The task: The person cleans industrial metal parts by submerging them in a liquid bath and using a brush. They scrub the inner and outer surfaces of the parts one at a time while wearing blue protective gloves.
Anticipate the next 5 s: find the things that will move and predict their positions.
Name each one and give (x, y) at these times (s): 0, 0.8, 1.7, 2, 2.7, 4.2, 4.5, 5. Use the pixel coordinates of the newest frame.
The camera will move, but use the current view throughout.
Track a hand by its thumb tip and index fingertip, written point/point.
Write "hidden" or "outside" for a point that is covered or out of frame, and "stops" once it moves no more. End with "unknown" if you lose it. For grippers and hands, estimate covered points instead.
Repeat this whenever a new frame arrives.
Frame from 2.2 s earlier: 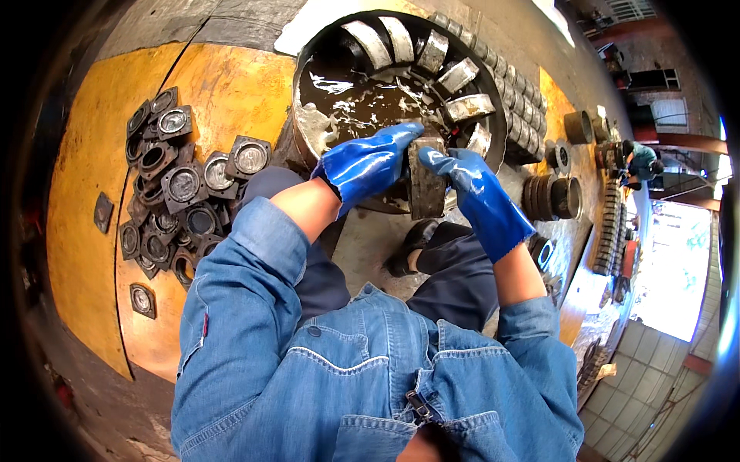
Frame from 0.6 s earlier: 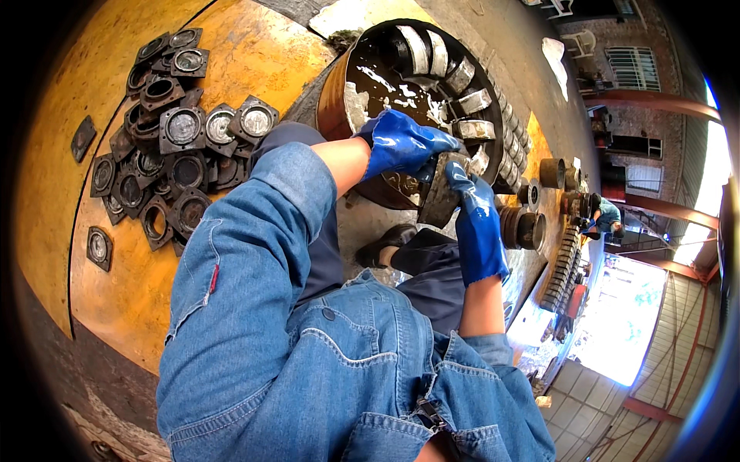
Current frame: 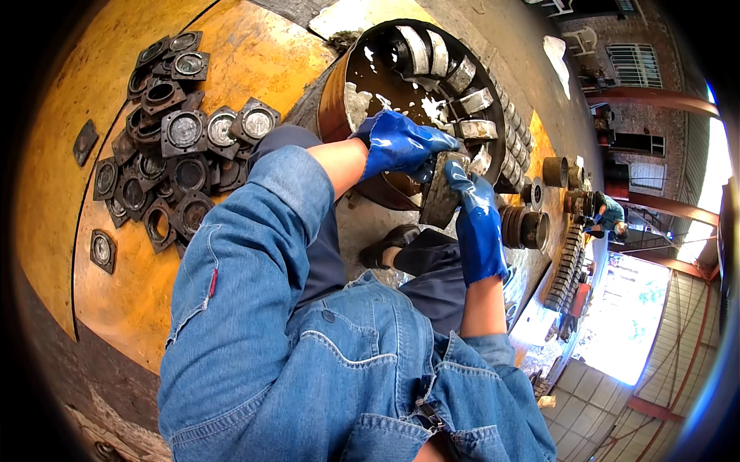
left hand: (429, 155)/(450, 146) (444, 147)/(455, 149) (451, 147)/(461, 149) (451, 145)/(457, 148) (448, 142)/(453, 147) (450, 148)/(459, 146) (457, 143)/(459, 149) (456, 144)/(461, 149)

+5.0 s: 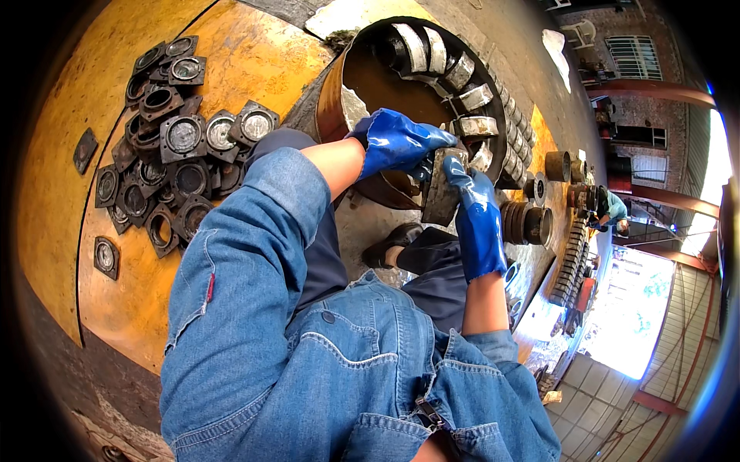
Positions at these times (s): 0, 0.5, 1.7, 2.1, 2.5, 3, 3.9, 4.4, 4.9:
left hand: (455, 142)/(460, 147) (455, 139)/(460, 146) (439, 147)/(449, 142) (446, 137)/(452, 143) (445, 138)/(449, 142) (436, 146)/(445, 140) (433, 150)/(446, 140) (429, 149)/(445, 141) (449, 140)/(456, 142)

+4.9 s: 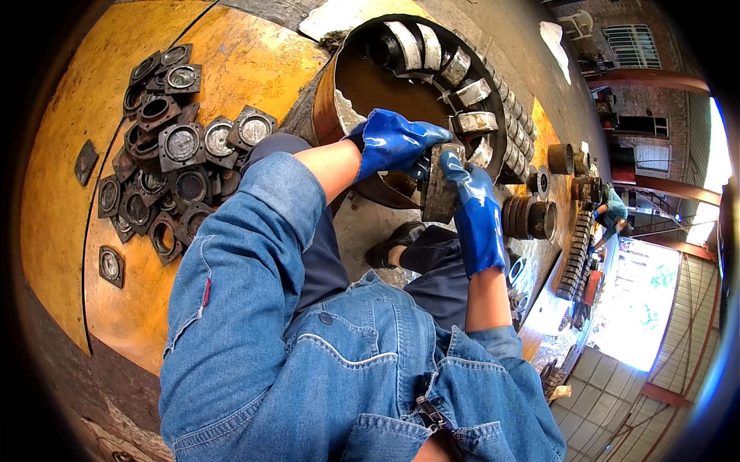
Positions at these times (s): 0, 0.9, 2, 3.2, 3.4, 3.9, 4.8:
dark square metal housing: (443, 182) (442, 182) (444, 183) (444, 183) (441, 181) (441, 185) (432, 138)
left hand: (445, 137)/(453, 139) (434, 143)/(443, 135) (445, 142)/(450, 143) (443, 139)/(451, 142) (441, 134)/(446, 138) (439, 144)/(450, 139) (405, 107)/(408, 126)
right hand: (454, 158)/(454, 172) (454, 156)/(454, 172) (456, 158)/(456, 174) (456, 158)/(454, 173) (454, 155)/(453, 173) (452, 158)/(450, 172) (445, 172)/(444, 164)

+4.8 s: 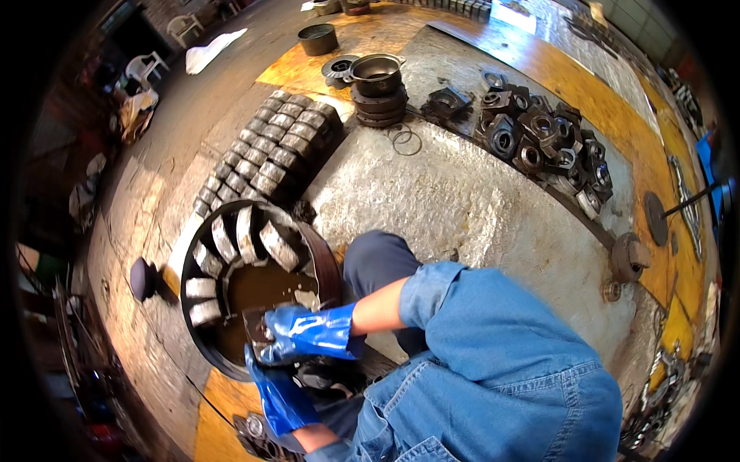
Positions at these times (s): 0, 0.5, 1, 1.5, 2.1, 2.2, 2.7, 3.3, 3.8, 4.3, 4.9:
dark square metal housing: (260, 328) (253, 283) (541, 83) hidden hidden hidden hidden hidden hidden hidden hidden
silvery metal bearing housing: (280, 245) (280, 245) (280, 245) (280, 245) (275, 242) (283, 240) (305, 242) (311, 263) (276, 310) (261, 317) (261, 317)
left hand: (244, 343)/(262, 325) (226, 300)/(246, 294) (427, 83)/(434, 101) (239, 294)/(245, 288) (233, 336)/(240, 329) (230, 331)/(239, 324) (225, 333)/(236, 325) (220, 328)/(235, 319) (216, 337)/(228, 325) (217, 340)/(225, 324) (271, 329)/(284, 328)
right hand: (274, 350)/(275, 330) (263, 301)/(263, 278) (530, 80)/(543, 82) (346, 186)/(350, 160) (285, 261)/(289, 233) (285, 243)/(282, 216) (300, 235)/(296, 247) (307, 249)/(299, 257) (271, 322)/(276, 311) (274, 311)/(283, 294) (325, 285)/(325, 278)

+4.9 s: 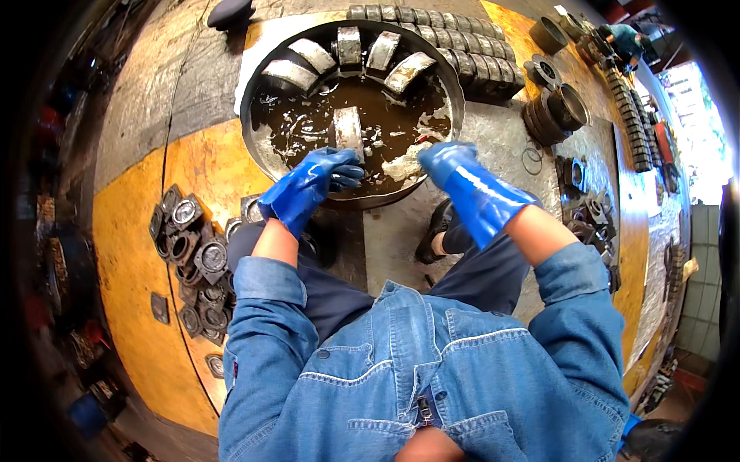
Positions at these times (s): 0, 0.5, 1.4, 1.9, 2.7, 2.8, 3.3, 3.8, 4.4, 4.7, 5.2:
silvery metal bearing housing: (348, 133) (348, 133) (332, 129) (312, 139) (310, 137) (313, 136) (310, 138) (312, 136) (315, 132) stops
thin metal hook tool: hidden (389, 149) (360, 135) (347, 146) (348, 151) (349, 150) (348, 152) (341, 164) (344, 162) (386, 188) hidden
left hand: (351, 150)/(357, 162) (348, 133)/(363, 143) (348, 143)/(313, 119) (317, 152)/(290, 147) (310, 155)/(289, 146) (310, 153)/(289, 143) (310, 153)/(291, 145) (314, 147)/(291, 143) (305, 118)/(303, 132) stops
right hand: (434, 173)/(432, 168) (419, 154)/(420, 146) (377, 141)/(380, 146) (375, 162)/(373, 154) (373, 161)/(374, 159) (371, 161)/(372, 158) (370, 163)/(373, 164) (370, 178)/(368, 173) (372, 174)/(371, 173) (414, 187)/(402, 176) (426, 169)/(425, 159)

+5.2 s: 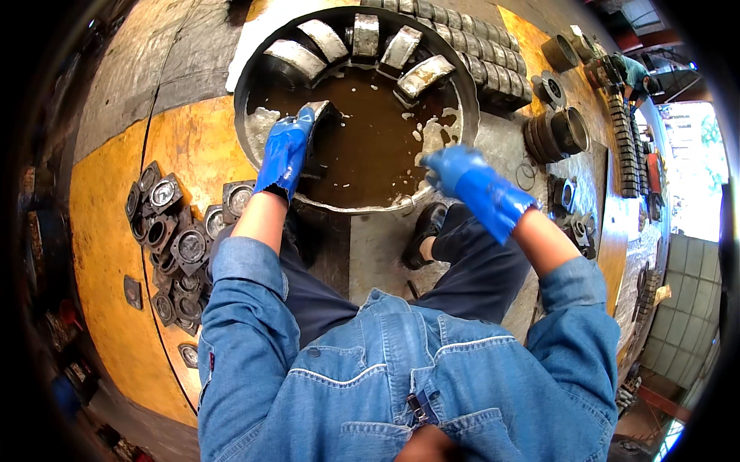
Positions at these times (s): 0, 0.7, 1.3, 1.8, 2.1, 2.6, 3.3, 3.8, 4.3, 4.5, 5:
silvery metal bearing housing: (319, 125) (316, 128) (315, 125) (307, 132) (310, 130) (304, 134) (315, 130) (312, 133) (309, 132) (298, 131) (288, 140)
red-handled brush: (435, 155) (412, 143) (355, 142) (343, 110) (385, 119) (341, 114) (367, 117) (348, 122) (357, 131) (329, 131) (322, 125)
left hand: (309, 110)/(308, 122) (302, 106)/(309, 125) (285, 128)/(291, 108) (282, 129)/(282, 111) (281, 129)/(285, 106) (283, 128)/(282, 111) (293, 112)/(287, 125) (292, 114)/(292, 113) (284, 126)/(286, 112) (275, 130)/(278, 113) (280, 114)/(291, 119)
right hand: (431, 182)/(429, 171) (415, 144)/(419, 140) (343, 149)/(348, 153) (342, 109)/(327, 108) (377, 114)/(373, 122) (334, 120)/(334, 128) (364, 109)/(361, 119) (361, 108)/(350, 109) (365, 134)/(355, 129) (352, 133)/(338, 132) (327, 147)/(333, 140)

